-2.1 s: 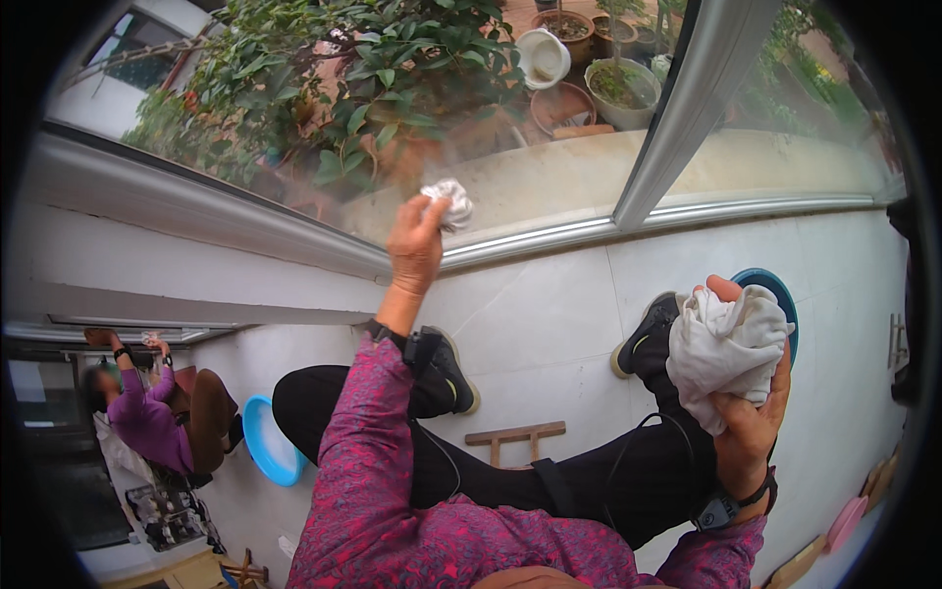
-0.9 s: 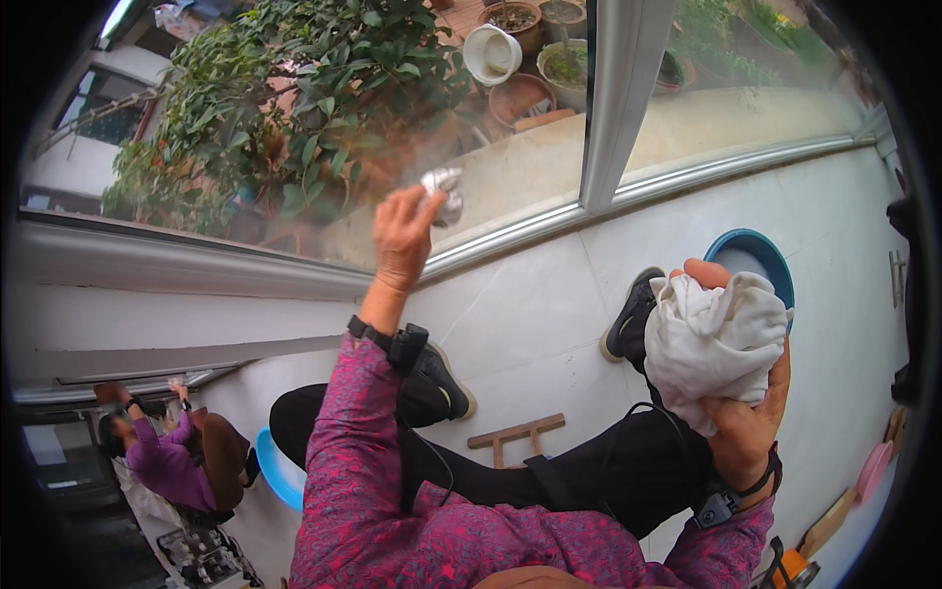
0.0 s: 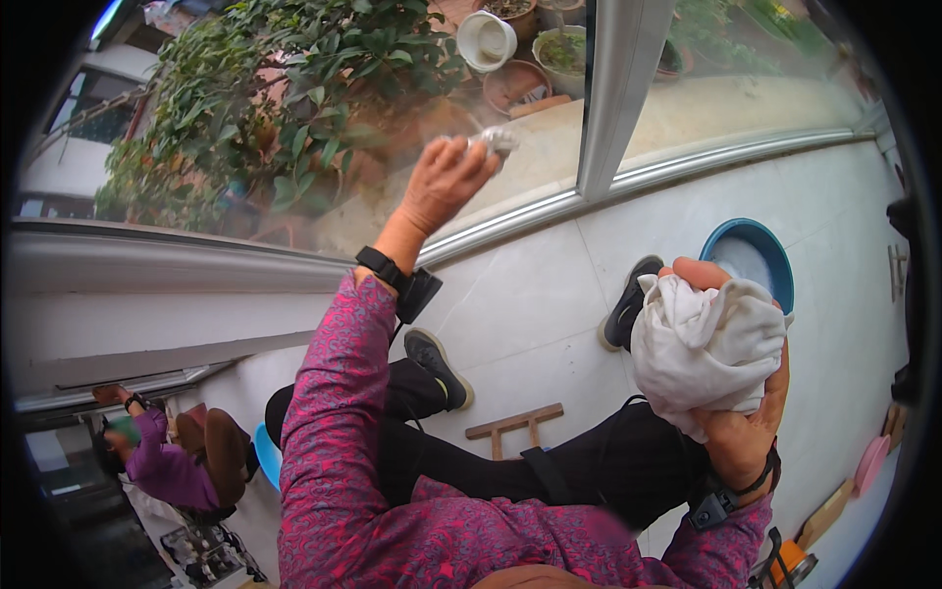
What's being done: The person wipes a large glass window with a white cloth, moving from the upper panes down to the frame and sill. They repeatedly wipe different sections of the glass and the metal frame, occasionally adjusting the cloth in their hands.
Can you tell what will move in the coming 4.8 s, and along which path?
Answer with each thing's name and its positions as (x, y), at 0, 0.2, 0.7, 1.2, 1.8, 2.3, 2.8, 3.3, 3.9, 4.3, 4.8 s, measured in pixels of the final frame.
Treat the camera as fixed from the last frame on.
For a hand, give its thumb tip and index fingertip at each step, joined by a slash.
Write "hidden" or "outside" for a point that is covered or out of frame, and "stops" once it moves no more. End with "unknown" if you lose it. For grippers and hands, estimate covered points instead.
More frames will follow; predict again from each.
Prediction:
small white cloth: (490, 144) (440, 202) (426, 233) (447, 220) (397, 302) (395, 295) (451, 265) (437, 287) (393, 299) (437, 278) (536, 231)
large white cloth: (706, 348) (710, 350) (697, 338) (699, 345) (711, 332) (703, 305) (715, 325) (719, 319) (721, 321) (687, 304) (715, 329)
left hand: (468, 173)/(488, 158) (426, 213)/(445, 198) (419, 243)/(427, 231) (439, 235)/(449, 224) (393, 303)/(390, 301) (391, 288)/(386, 288) (449, 256)/(441, 257) (430, 285)/(430, 276) (385, 292)/(387, 291) (430, 268)/(432, 268) (524, 215)/(532, 212)
right hand: (692, 402)/(723, 275) (690, 394)/(721, 273) (682, 378)/(705, 270) (678, 336)/(681, 274) (710, 302)/(705, 264) (676, 279)/(720, 261) (732, 291)/(721, 268) (740, 278)/(718, 261) (742, 269)/(722, 258) (714, 288)/(702, 281) (750, 317)/(728, 283)

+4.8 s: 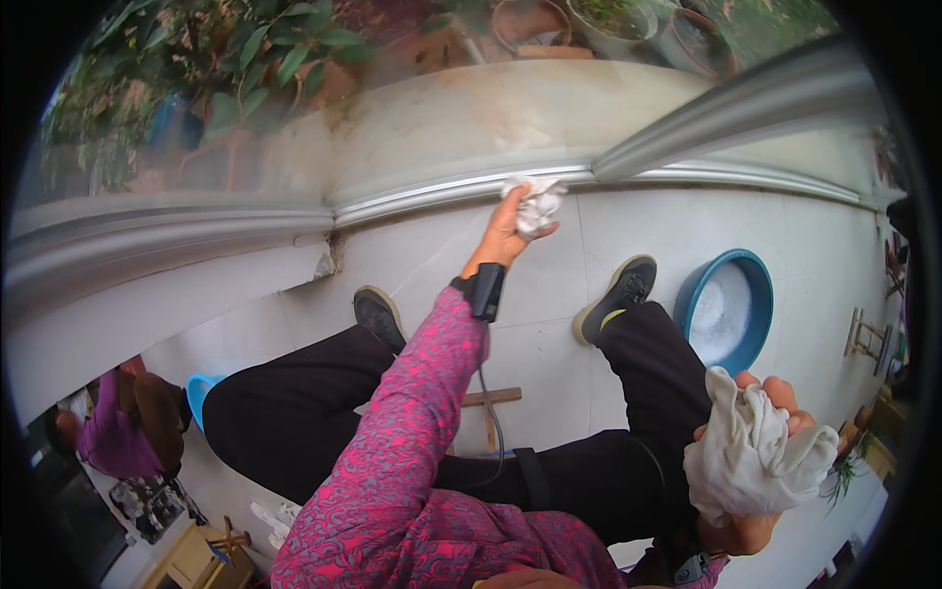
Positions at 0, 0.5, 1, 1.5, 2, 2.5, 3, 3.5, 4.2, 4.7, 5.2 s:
small white cloth: (537, 206) (468, 246) (321, 244) (416, 212) (343, 218) (348, 225) (274, 222) (310, 219) (376, 210) (347, 201) (420, 206)
large white cloth: (755, 452) (766, 471) (762, 459) (763, 462) (761, 458) (759, 456) (751, 458) stops
left hand: (529, 185)/(536, 182) (436, 229)/(464, 217) (315, 234)/(310, 236) (409, 206)/(391, 204) (337, 213)/(327, 205) (352, 235)/(349, 225) (256, 214)/(258, 212) (302, 211)/(286, 219) (371, 202)/(359, 205) (339, 193)/(324, 196) (414, 196)/(403, 203)
right hand: (790, 458)/(783, 411) (786, 472)/(785, 392) (804, 435)/(777, 390) (806, 459)/(783, 408) (817, 443)/(780, 381) (799, 447)/(781, 383) (783, 433)/(764, 383) (751, 447)/(759, 389) (763, 443)/(755, 381) (767, 446)/(757, 385) (760, 434)/(759, 381)

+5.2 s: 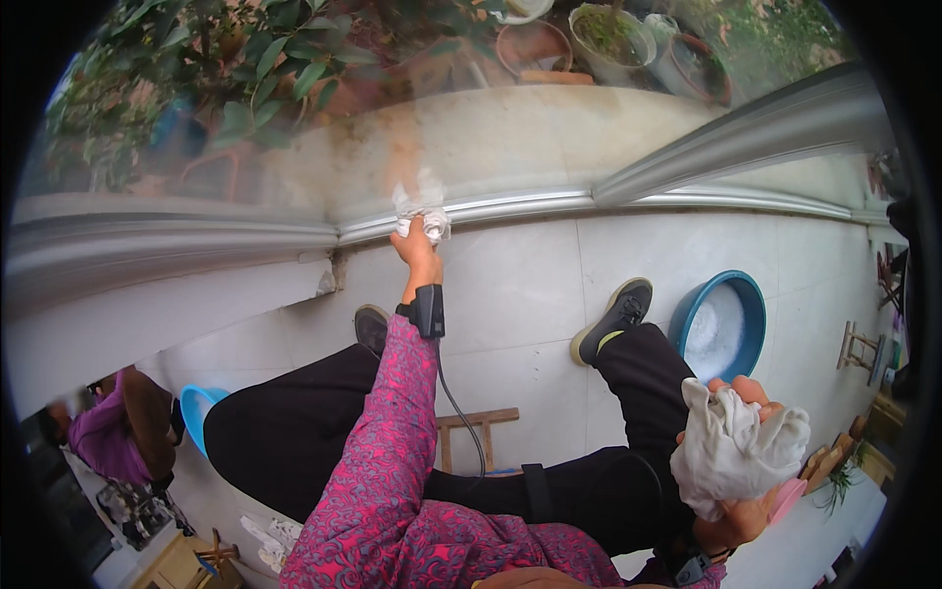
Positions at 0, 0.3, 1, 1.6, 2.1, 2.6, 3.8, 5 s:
small white cloth: (424, 224) (414, 193) (437, 224) (401, 174) (451, 222) (453, 171) (452, 156) (580, 226)
large white cloth: (736, 449) (737, 451) (737, 452) (737, 448) (737, 451) (739, 462) (741, 473) (753, 484)
left hand: (418, 214)/(407, 220) (401, 179)/(383, 180) (432, 214)/(417, 220) (395, 167)/(369, 165) (446, 213)/(429, 219) (441, 161)/(422, 157) (447, 148)/(426, 142) (587, 246)/(603, 237)
right hand: (748, 425)/(745, 380) (725, 470)/(751, 380) (734, 438)/(742, 394) (753, 435)/(744, 385) (748, 445)/(749, 426) (749, 455)/(745, 396) (744, 462)/(743, 419) (771, 483)/(766, 459)

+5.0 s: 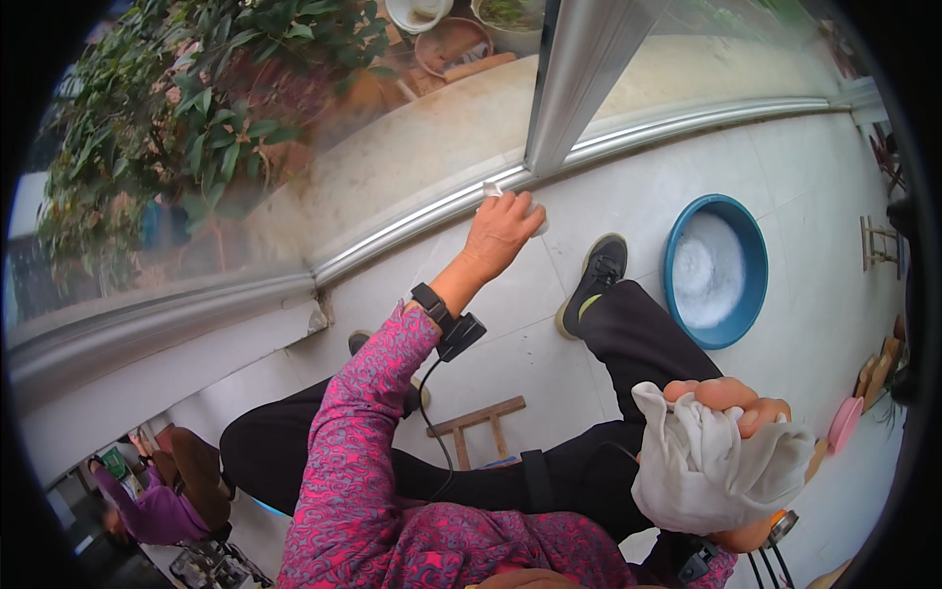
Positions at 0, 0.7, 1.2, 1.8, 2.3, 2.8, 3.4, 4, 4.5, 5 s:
small white cloth: (509, 202) (343, 248) (459, 143) (351, 189) (227, 249) (341, 150) (443, 185) (336, 191) (217, 230) (220, 279)
large white cloth: (715, 465) (700, 469) (659, 487) (658, 500) (656, 494) (654, 494) (684, 494) (674, 474) (668, 467) (657, 451)
left hand: (524, 219)/(536, 205) (346, 263)/(349, 256) (428, 194)/(441, 179) (344, 229)/(354, 216) (235, 280)/(247, 260) (346, 204)/(375, 180) (439, 219)/(449, 207) (333, 215)/(350, 197) (224, 243)/(228, 224) (221, 283)/(220, 267)
right hand: (746, 461)/(731, 428) (709, 464)/(708, 434) (620, 493)/(665, 441) (614, 527)/(657, 431) (639, 536)/(664, 424) (622, 529)/(660, 435) (651, 514)/(691, 453) (664, 520)/(677, 386) (657, 520)/(682, 375) (644, 515)/(676, 344)

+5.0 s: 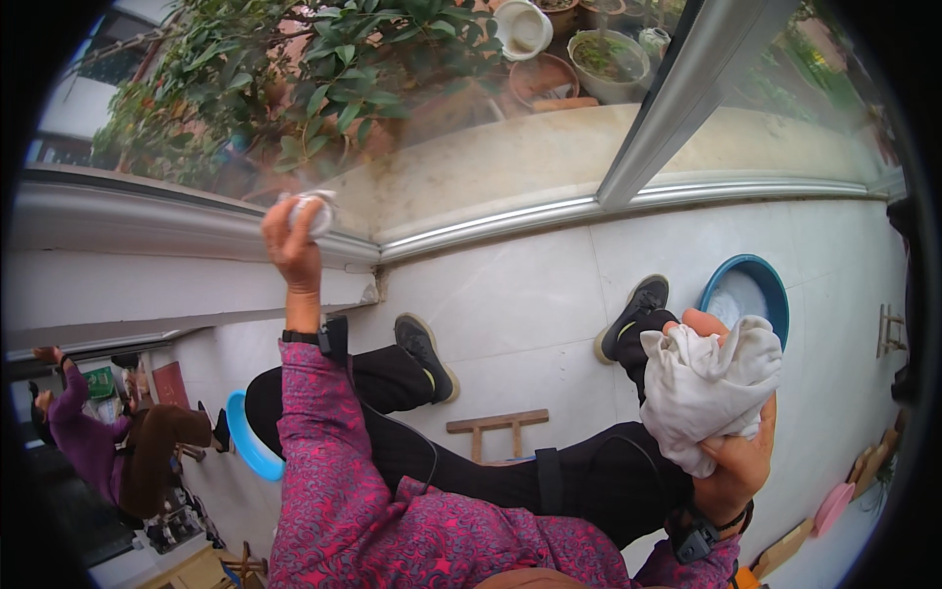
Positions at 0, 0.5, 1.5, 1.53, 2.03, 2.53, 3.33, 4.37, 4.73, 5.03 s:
small white cloth: (312, 214) (449, 264) (538, 321) (536, 320) (552, 319) (549, 315) (495, 314) (247, 208) (362, 252) (216, 192)
large white cloth: (709, 387) (665, 377) (524, 370) (523, 369) (537, 373) (538, 373) (511, 385) (548, 366) (539, 360) (536, 365)
left hand: (309, 219)/(318, 201) (437, 265)/(445, 243) (444, 213)/(459, 164) (441, 204)/(458, 156) (442, 183)/(451, 136) (435, 200)/(430, 154) (460, 352)/(531, 287) (254, 220)/(236, 211) (358, 259)/(348, 245) (235, 196)/(201, 198)
right hand: (705, 430)/(720, 315) (672, 430)/(667, 303) (547, 382)/(523, 331) (546, 385)/(521, 333) (568, 394)/(538, 333) (569, 393)/(535, 331) (549, 406)/(498, 359) (571, 390)/(532, 327) (566, 386)/(524, 326) (561, 388)/(518, 330)

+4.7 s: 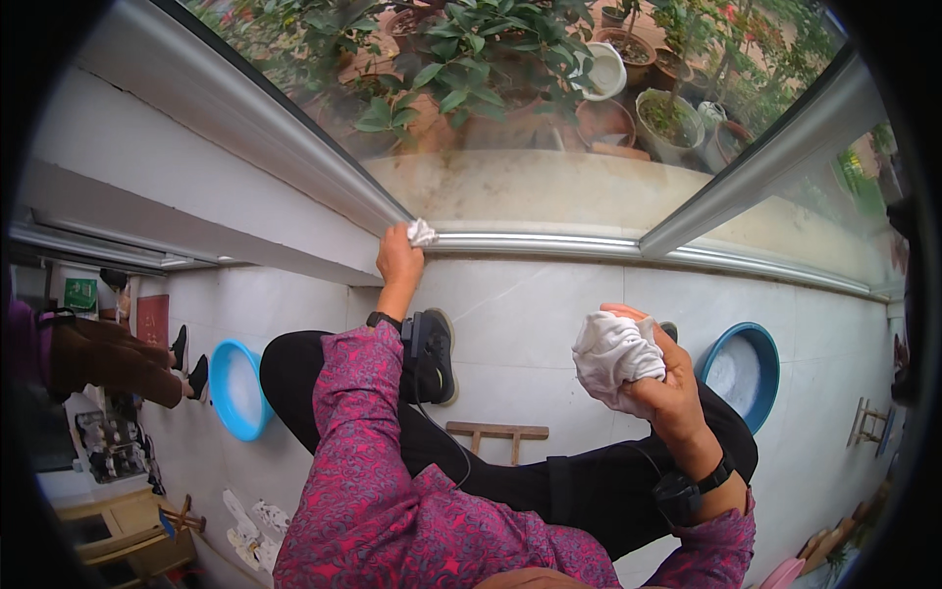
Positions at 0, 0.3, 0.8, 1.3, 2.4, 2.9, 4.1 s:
small white cloth: (419, 233) (327, 116) (489, 260) (418, 145) (479, 103) (523, 220) (641, 167)
large white cloth: (617, 358) (614, 362) (604, 363) (620, 376) (632, 390) (650, 397) (677, 417)
left hand: (413, 238)/(409, 222) (343, 129)/(310, 115) (473, 262)/(486, 243) (414, 153)/(408, 134) (469, 116)/(478, 93) (513, 218)/(533, 205) (619, 167)/(647, 160)
right hand: (637, 383)/(609, 327) (633, 384)/(603, 329) (624, 388)/(594, 335) (638, 398)/(609, 344) (648, 415)/(624, 360) (662, 421)/(642, 364) (684, 448)/(674, 382)

